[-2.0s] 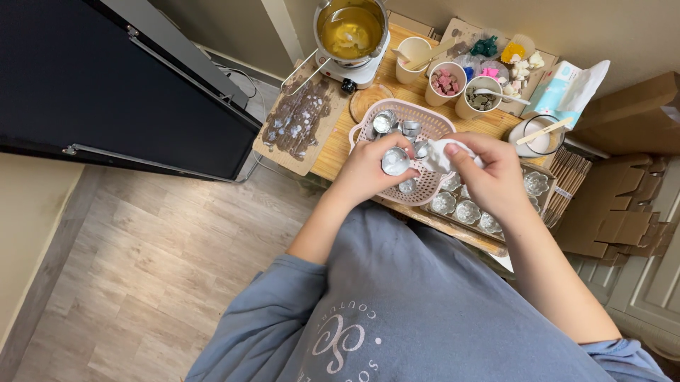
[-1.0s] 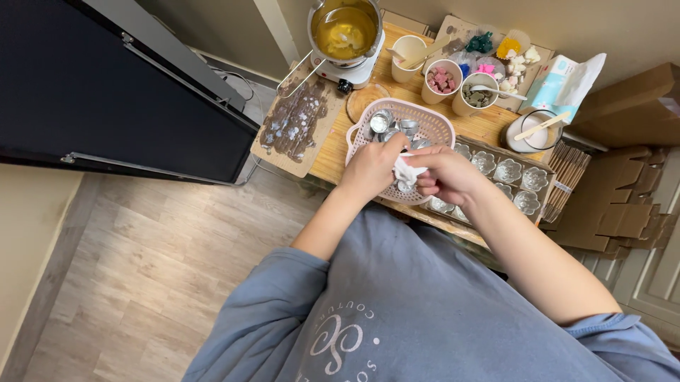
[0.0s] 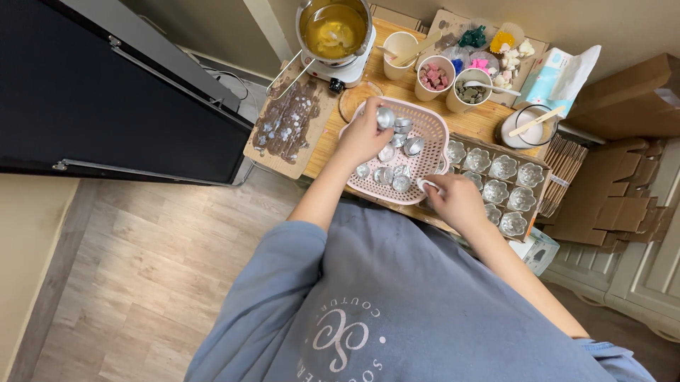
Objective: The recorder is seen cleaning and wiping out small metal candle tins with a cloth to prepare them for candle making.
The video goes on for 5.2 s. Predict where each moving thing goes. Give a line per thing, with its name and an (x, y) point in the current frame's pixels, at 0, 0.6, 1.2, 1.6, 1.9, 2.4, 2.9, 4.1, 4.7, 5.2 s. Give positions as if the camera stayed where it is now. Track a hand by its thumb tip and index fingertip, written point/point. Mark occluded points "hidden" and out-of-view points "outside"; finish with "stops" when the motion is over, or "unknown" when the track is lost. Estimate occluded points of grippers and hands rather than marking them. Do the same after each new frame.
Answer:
crumpled white tissue: (427, 185) (432, 182) (437, 183) (441, 181) (444, 182) (449, 180) (439, 172) (445, 155) (415, 166) (421, 173)
small metal candle tin: (385, 118) (369, 122) stops
small metal candle tin: (363, 170) (363, 170) (363, 170) (363, 170) (363, 170) (363, 170) hidden (410, 159) hidden hidden
left hand: (392, 130)/(382, 104) (372, 142)/(365, 141) (373, 150)/(374, 154) (370, 155)/(372, 158) (389, 88)/(383, 91) (401, 76)/(392, 71) (365, 164)/(367, 160) (423, 175)/(422, 136) (415, 158)/(412, 142) (417, 171)/(413, 159)
right hand: (426, 187)/(426, 180) (431, 186)/(431, 179) (435, 184)/(436, 176) (438, 182)/(438, 175) (442, 182)/(443, 175) (447, 179)/(448, 172) (435, 172)/(436, 165) (435, 158)/(444, 146) (422, 165)/(404, 154) (447, 189)/(413, 168)

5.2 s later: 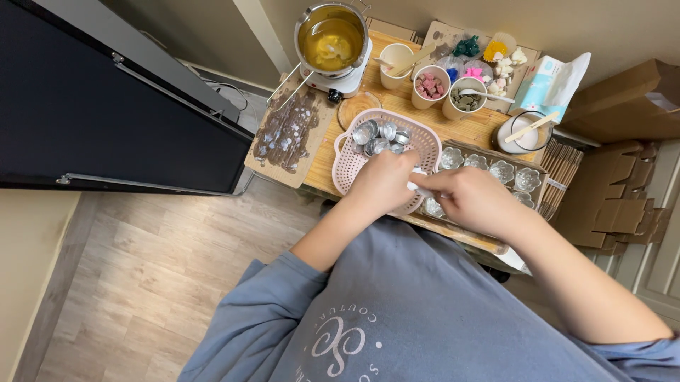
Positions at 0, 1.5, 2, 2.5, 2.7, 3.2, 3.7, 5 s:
crumpled white tissue: (418, 181) (420, 172) (426, 166) (426, 182) (424, 174) (432, 154) (431, 173) (411, 173)
small metal candle tin: hidden hidden hidden hidden hidden (386, 151) (396, 158) (413, 168)
left hand: (414, 179)/(409, 168) (426, 198)/(427, 175) (427, 184)/(420, 167) (423, 171)/(422, 160) (425, 167)/(419, 154) (402, 163)/(399, 139) (415, 178)/(416, 151) (433, 181)/(428, 152)
right hand: (444, 197)/(409, 177) (453, 206)/(416, 183) (437, 199)/(422, 170) (433, 182)/(423, 180) (431, 174)/(437, 180) (445, 156)/(431, 157) (424, 179)/(427, 154) (433, 185)/(415, 171)

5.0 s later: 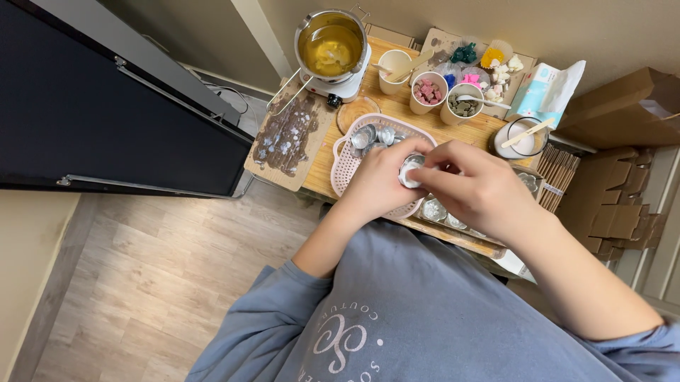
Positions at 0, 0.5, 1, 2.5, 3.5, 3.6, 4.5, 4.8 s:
crumpled white tissue: (410, 176) (427, 175) (444, 173) (456, 166) (424, 213) (426, 213) (469, 194) (465, 201)
small metal candle tin: (412, 171) (412, 177) (400, 159) (410, 168) hidden hidden (372, 129) (376, 134)
left hand: (432, 185)/(428, 156) (413, 181)/(417, 157) (413, 177)/(413, 147) (427, 184)/(426, 152) (413, 184)/(424, 171) (413, 183)/(422, 174) (382, 138)/(376, 117) (377, 128)/(364, 126)
right hand: (432, 188)/(414, 174) (418, 186)/(422, 183) (446, 159)/(440, 152) (468, 155)/(469, 148) (410, 190)/(406, 192) (412, 190)/(406, 192) (468, 178)/(460, 175) (464, 182)/(455, 180)

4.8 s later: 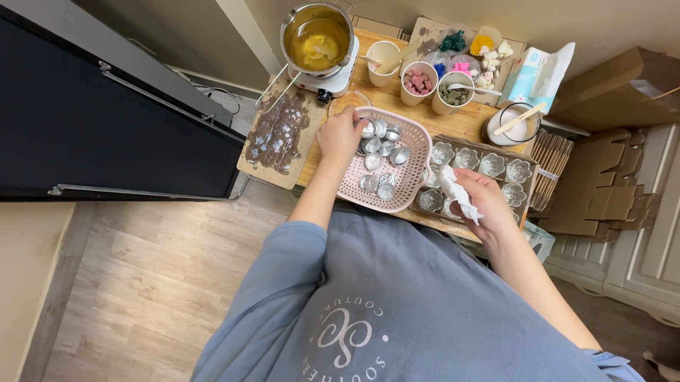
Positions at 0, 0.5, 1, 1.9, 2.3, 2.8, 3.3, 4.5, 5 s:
crumpled white tissue: (458, 193) (452, 191) (450, 191) (441, 180) (442, 182) (442, 182) (442, 192) (420, 149) (421, 145)
small metal candle tin: (369, 184) (370, 182) (364, 173) (352, 155) (377, 182) hidden hidden (357, 174) (357, 174)
clear plastic tealight cup: (372, 161) (372, 161) (372, 161) (372, 161) (372, 161) (372, 161) (381, 163) (286, 1) (309, 3)
left hand: (368, 123)/(354, 121) (372, 194)/(373, 175) (372, 194)/(374, 179) (336, 141)/(365, 142) (378, 187)/(381, 181) (372, 166)/(357, 168) (378, 165)/(368, 168) (309, 28)/(292, 3) (305, 15)/(305, 13)
right hand: (457, 175)/(448, 172) (452, 173)/(442, 172) (450, 174)/(438, 172) (445, 161)/(436, 158) (445, 168)/(436, 163) (448, 172)/(441, 166) (449, 175)/(437, 173) (418, 121)/(411, 133) (423, 115)/(415, 129)

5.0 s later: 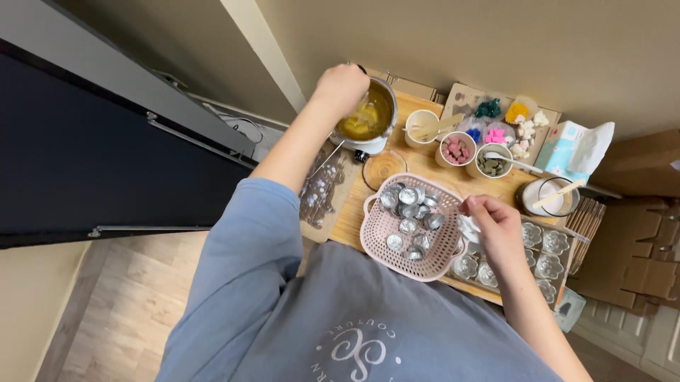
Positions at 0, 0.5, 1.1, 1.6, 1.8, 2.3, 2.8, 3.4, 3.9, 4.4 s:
crumpled white tissue: (469, 229) (480, 220) (464, 205) (476, 234) (466, 244) (472, 280) (509, 250) (536, 264) (478, 233) (489, 246)
clear plastic tealight cup: (379, 110) (399, 113) (456, 222) (455, 239) hidden hidden hidden (457, 243) (470, 264) (449, 244)
left hand: (354, 93)/(353, 90) (399, 132)/(407, 103) (458, 237)/(466, 202) (468, 245)/(464, 216) (476, 247)/(467, 220) (461, 250)/(465, 236) (467, 230)/(471, 220) (486, 248)/(470, 231) (486, 263)/(483, 200) (459, 255)/(465, 226)
right hand: (472, 201)/(462, 211) (498, 202)/(481, 195) (484, 212)/(478, 200) (502, 246)/(497, 236) (477, 259)/(473, 242) (462, 264)/(456, 270) (503, 243)/(504, 253) (551, 265)/(523, 251) (506, 253)/(491, 230) (520, 266)/(503, 248)

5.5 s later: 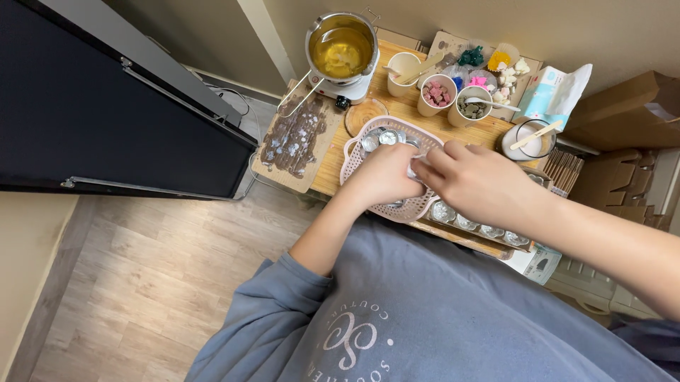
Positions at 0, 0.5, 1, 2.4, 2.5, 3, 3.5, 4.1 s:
crumpled white tissue: (415, 168) (427, 180) (465, 169) (471, 190) stops
left hand: (420, 186)/(416, 170) (422, 171)/(421, 156) (415, 170)/(396, 144) (378, 174)/(372, 169) (380, 180)/(374, 174) (385, 177)/(376, 175) (394, 186)/(386, 185) (408, 203)/(397, 184)
right hand: (445, 187)/(419, 162) (438, 187)/(415, 178) (477, 166)/(466, 166) (480, 191)/(470, 184) stops

